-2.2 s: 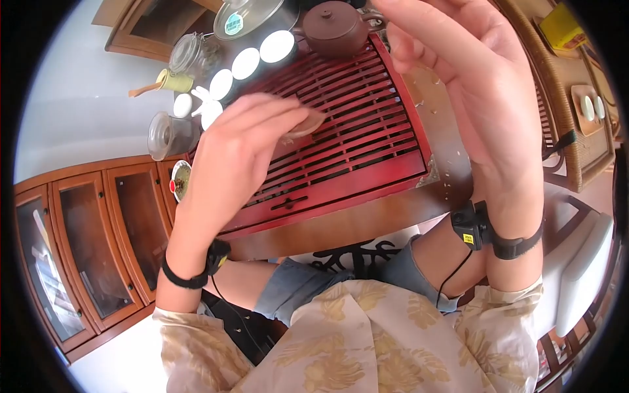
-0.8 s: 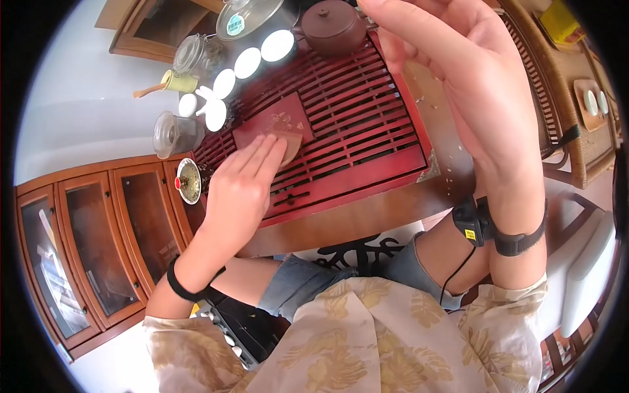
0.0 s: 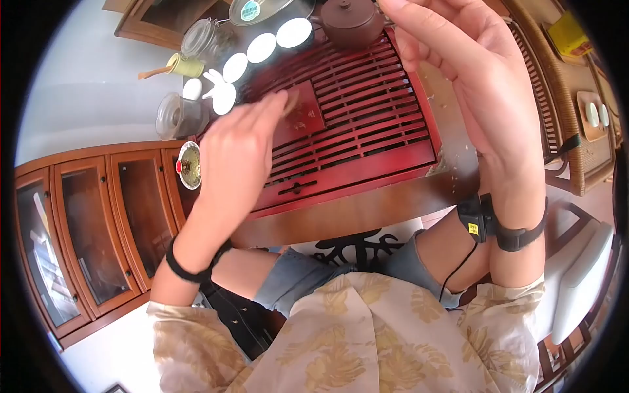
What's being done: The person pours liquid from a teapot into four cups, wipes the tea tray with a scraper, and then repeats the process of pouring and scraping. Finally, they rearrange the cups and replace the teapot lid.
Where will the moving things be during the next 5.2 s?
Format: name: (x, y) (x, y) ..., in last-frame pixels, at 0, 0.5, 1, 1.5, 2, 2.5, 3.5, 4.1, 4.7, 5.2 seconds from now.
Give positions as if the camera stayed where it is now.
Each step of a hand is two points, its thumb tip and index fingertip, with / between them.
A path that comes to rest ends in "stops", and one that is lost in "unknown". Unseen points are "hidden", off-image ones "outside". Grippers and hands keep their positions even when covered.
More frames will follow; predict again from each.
brown tea tray scraper: (288, 103) (294, 166) (289, 176) (269, 134) (271, 126) (277, 105) (257, 173) (237, 187) (216, 245) (220, 253)
left hand: (262, 126)/(283, 96) (270, 189)/(285, 158) (276, 198)/(288, 169) (261, 158)/(264, 130) (263, 149)/(264, 134) (267, 124)/(275, 100) (229, 182)/(251, 162) (231, 209)/(242, 172) (220, 264)/(212, 242) (169, 227)/(181, 208)
right hand: outside outside (368, 14)/outside (360, 26)/(354, 7) (356, 29)/(352, 8) (351, 26)/(347, 6) (294, 171)/(278, 118) (294, 207)/(232, 200) (230, 266)/(225, 245) (218, 263)/(227, 251)

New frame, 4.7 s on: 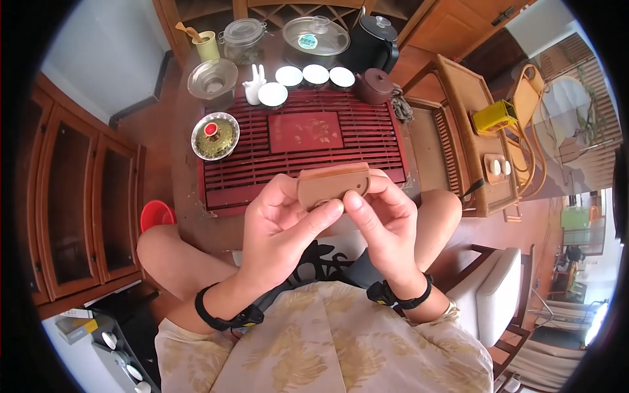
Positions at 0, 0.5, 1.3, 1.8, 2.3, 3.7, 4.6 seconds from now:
brown tea tray scraper: (333, 186) (375, 177) (379, 182) (395, 171) (333, 114) (347, 111) (287, 125)
left hand: (327, 206)/(326, 184) (297, 155)/(310, 145) (322, 182)/(327, 177) (316, 207)/(318, 190) (349, 271)/(322, 265) (339, 274)/(315, 269) (337, 279)/(318, 274)
right hand: (346, 204)/(347, 184) (388, 176)/(396, 169) (397, 173)/(400, 165) (410, 168)/(414, 159) (350, 123)/(337, 111) (364, 123)/(353, 112) (313, 139)/(293, 124)

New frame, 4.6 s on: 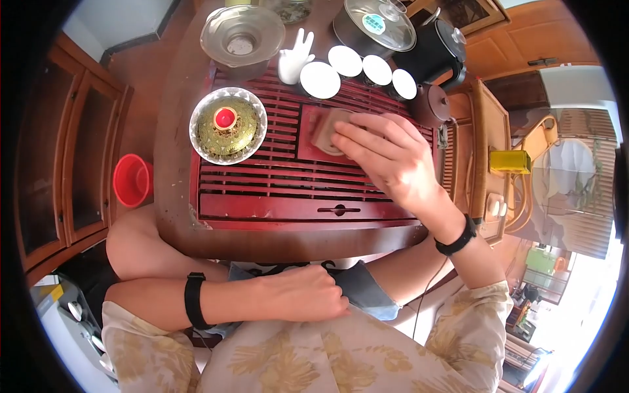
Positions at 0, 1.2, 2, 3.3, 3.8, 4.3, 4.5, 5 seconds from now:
brown tea tray scraper: (332, 132) (317, 137) (378, 142) (411, 194) (355, 217) (382, 38) outside (302, 26)
left hand: (340, 312)/(320, 303) (339, 310)/(320, 302) (328, 307)/(325, 303) (341, 316)/(318, 306) (344, 314)/(319, 302) (339, 315)/(317, 303) (337, 315)/(318, 303) (327, 300)/(333, 296)
right hand: (361, 160)/(344, 136) (340, 158)/(327, 141) (394, 160)/(384, 145) (416, 213)/(411, 197) (368, 218)/(376, 188) (402, 36)/(411, 18) outside (314, 26)/(310, 18)

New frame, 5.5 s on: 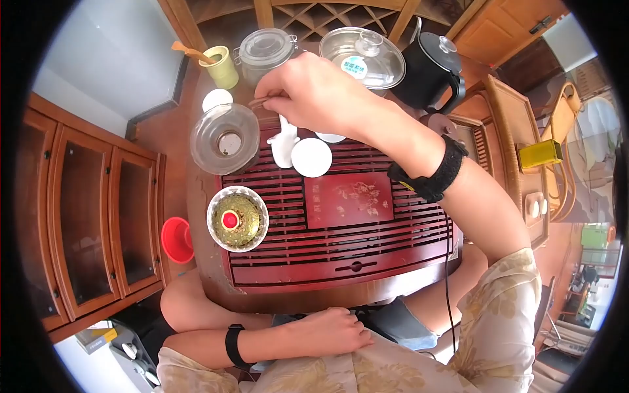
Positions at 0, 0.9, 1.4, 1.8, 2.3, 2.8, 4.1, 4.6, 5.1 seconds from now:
brown tea tray scraper: (260, 102) (265, 106) (268, 114) (268, 113) (273, 87) (364, 87) (501, 143) stops
small white teacup: (366, 123) (366, 123) (366, 123) (366, 123) (366, 123) (366, 123) (366, 121) (423, 196) (423, 208)
left hand: (353, 340)/(361, 336) (362, 346)/(349, 339) (360, 345)/(353, 339) (358, 343)/(352, 338) (365, 345)/(350, 336) (369, 344)/(350, 338) (374, 141)/(374, 90) (426, 216)/(444, 164) (438, 211)/(445, 160)
right hand: (273, 102)/(265, 96) (279, 106)/(274, 98) (278, 113)/(272, 106) (278, 112)/(270, 105) (287, 80)/(281, 73) (383, 78)/(374, 47) (520, 150)/(513, 128) stops

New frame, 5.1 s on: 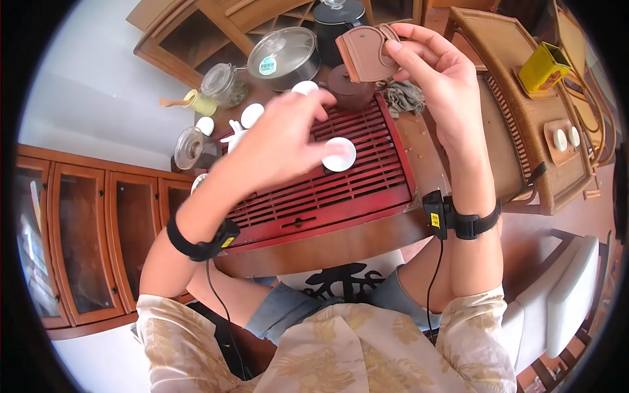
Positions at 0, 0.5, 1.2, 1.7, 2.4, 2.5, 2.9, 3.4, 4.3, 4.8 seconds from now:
brown tea tray scraper: (367, 54) (368, 54) (363, 58) (365, 57) (364, 57) (364, 57) (368, 56) (363, 59) (254, 91) (258, 114)
small white teacup: (247, 145) (247, 145) (247, 145) (247, 145) (247, 145) (247, 145) (247, 145) (246, 144) (260, 177) (260, 177)
small white teacup: (252, 116) (252, 116) (252, 116) (252, 116) (296, 122) (301, 127) (301, 133) stops
small white teacup: (306, 88) (304, 94) (295, 166) stops
left hand: (337, 151)/(327, 101) (312, 108)/(303, 69) (300, 187)/(300, 134) (259, 120)/(241, 85) (309, 135)/(289, 92) (311, 137)/(293, 93) (268, 132)/(251, 90) (252, 158)/(245, 116) (331, 294)/(303, 289) (325, 310)/(324, 306)
right hand: (388, 46)/(391, 30) (389, 45)/(391, 31) (382, 49)/(384, 33) (384, 47)/(386, 33) (384, 48)/(385, 32) (384, 49)/(385, 33) (387, 48)/(389, 30) (380, 48)/(381, 34) (253, 84)/(251, 71) (254, 106)/(252, 104)

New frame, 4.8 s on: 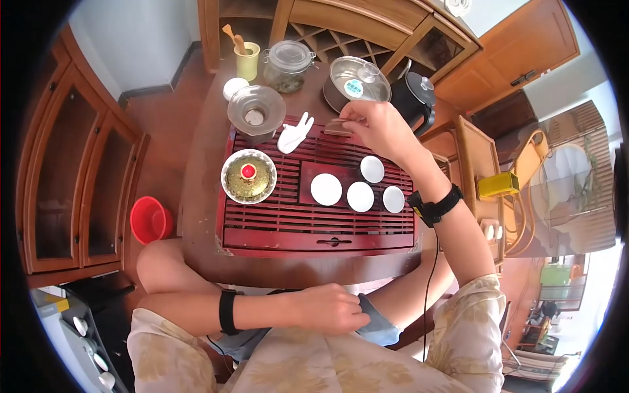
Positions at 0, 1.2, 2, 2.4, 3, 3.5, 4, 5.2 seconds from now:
small white teacup: (371, 169) (371, 169) (368, 168) (333, 152) (317, 162) stops
small white teacup: (393, 199) (394, 200) (389, 199) (389, 199) (389, 199) (390, 199) (391, 199) (344, 163)
left hand: (354, 323)/(355, 319) (366, 321)/(343, 320) (355, 323)/(344, 320) (347, 325)/(347, 319) (347, 325)/(346, 321) stops
right hand: (351, 122)/(346, 117) (386, 213)/(401, 175) (358, 165)/(367, 152) (323, 153)/(331, 137) (303, 153)/(318, 141) (357, 211)/(358, 173) (384, 214)/(383, 177) (368, 168)/(372, 150)

